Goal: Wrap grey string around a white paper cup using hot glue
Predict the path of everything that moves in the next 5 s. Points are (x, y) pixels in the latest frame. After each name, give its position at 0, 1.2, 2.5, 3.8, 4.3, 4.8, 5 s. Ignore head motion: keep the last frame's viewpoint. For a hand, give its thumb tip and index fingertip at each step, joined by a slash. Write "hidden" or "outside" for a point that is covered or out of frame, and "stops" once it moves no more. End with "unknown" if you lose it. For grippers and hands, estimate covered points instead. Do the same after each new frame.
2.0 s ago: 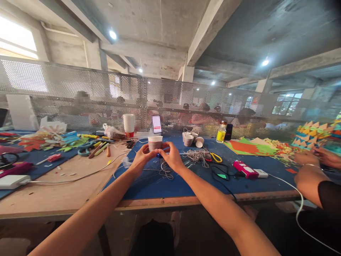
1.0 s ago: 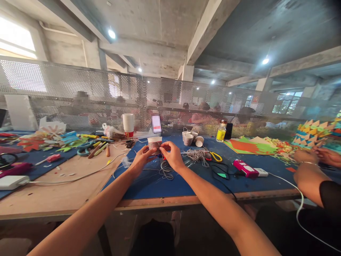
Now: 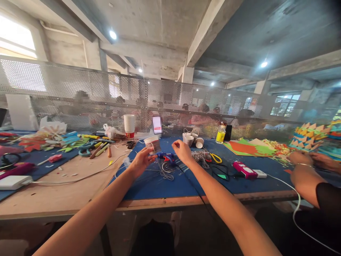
blue hot glue gun: (166, 156) (182, 134) (165, 150) (163, 153) stops
right hand: (172, 145)/(172, 146) (178, 140)/(179, 139) (165, 154)/(165, 152) (162, 156)/(164, 154) stops

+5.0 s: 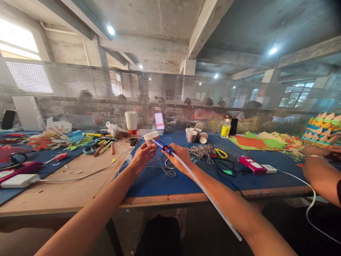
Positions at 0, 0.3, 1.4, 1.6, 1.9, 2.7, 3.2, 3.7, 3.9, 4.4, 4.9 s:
blue hot glue gun: (165, 148) (165, 148) (166, 146) (166, 146) (166, 146) (166, 145) (167, 145) (168, 145) (167, 145) (177, 136) (173, 146)
right hand: (164, 151)/(168, 150) (164, 151)/(169, 150) (165, 150)/(170, 149) (165, 150)/(170, 149) (166, 150)/(170, 149) (166, 149)/(170, 148) (166, 149)/(171, 148) (166, 149)/(171, 148) (166, 149)/(171, 149) (170, 141)/(171, 145) (170, 147)/(173, 155)

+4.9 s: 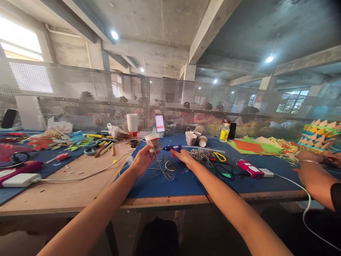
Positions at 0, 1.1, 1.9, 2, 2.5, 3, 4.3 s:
white paper cup wrapped in string: (153, 143) (156, 144) (158, 145) stops
blue hot glue gun: (174, 149) (171, 157) stops
left hand: (154, 146)/(156, 143) (159, 147)/(158, 145) (162, 150)/(163, 144) stops
right hand: (171, 150)/(173, 157) (166, 149)/(169, 152) (164, 145)/(166, 148) (164, 144)/(167, 147) (167, 143)/(168, 147) stops

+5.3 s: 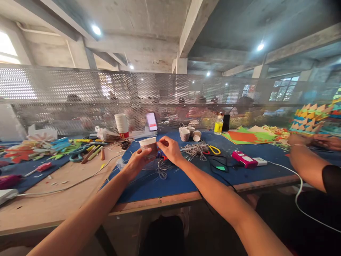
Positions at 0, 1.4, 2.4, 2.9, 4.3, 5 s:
blue hot glue gun: (161, 156) (161, 156) (161, 156) (161, 156) (165, 154) (175, 133)
length of grey string: (161, 170) (162, 170) (160, 171) (161, 170) (153, 174) (153, 174)
left hand: (151, 149)/(155, 144) (150, 147)/(156, 146) (152, 148)/(158, 148) (152, 149)/(158, 148) (146, 147)/(151, 144) (145, 146)/(147, 144)
right hand: (157, 142)/(159, 145) (157, 143)/(159, 146) (155, 144)/(158, 147) (156, 144)/(159, 147) (166, 155)/(171, 157) (172, 138)/(175, 137)

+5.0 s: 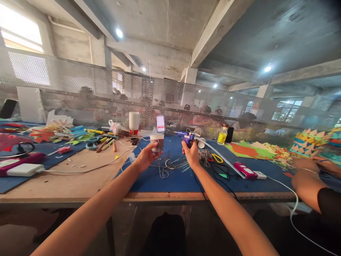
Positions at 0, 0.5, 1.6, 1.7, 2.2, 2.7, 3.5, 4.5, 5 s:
blue hot glue gun: (186, 137) (175, 147) (169, 151) stops
right hand: (183, 141)/(185, 140) (172, 150)/(172, 150) (167, 155)/(171, 154) stops

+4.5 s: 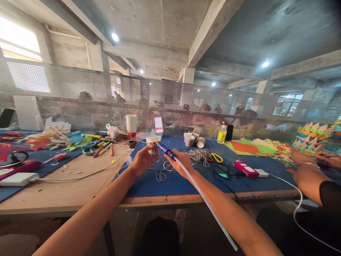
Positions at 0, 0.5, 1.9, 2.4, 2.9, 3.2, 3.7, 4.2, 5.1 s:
blue hot glue gun: (168, 151) (168, 151) (168, 151) (168, 151) (173, 147) (177, 144) (169, 151) (170, 153) (168, 159)
left hand: (153, 148)/(157, 144) (153, 147)/(157, 143) (152, 147)/(158, 143) (151, 146)/(157, 143) (149, 145)/(156, 144) (149, 145)/(156, 144) (151, 145)/(157, 144) (155, 147)/(159, 144) (162, 151)/(159, 145)
right hand: (165, 156)/(171, 156) (165, 156)/(171, 155) (166, 156)/(171, 155) (166, 155)/(171, 155) (168, 151)/(170, 154) (172, 149)/(174, 152) (163, 152)/(169, 158) (164, 155)/(172, 160) (161, 151)/(164, 153)

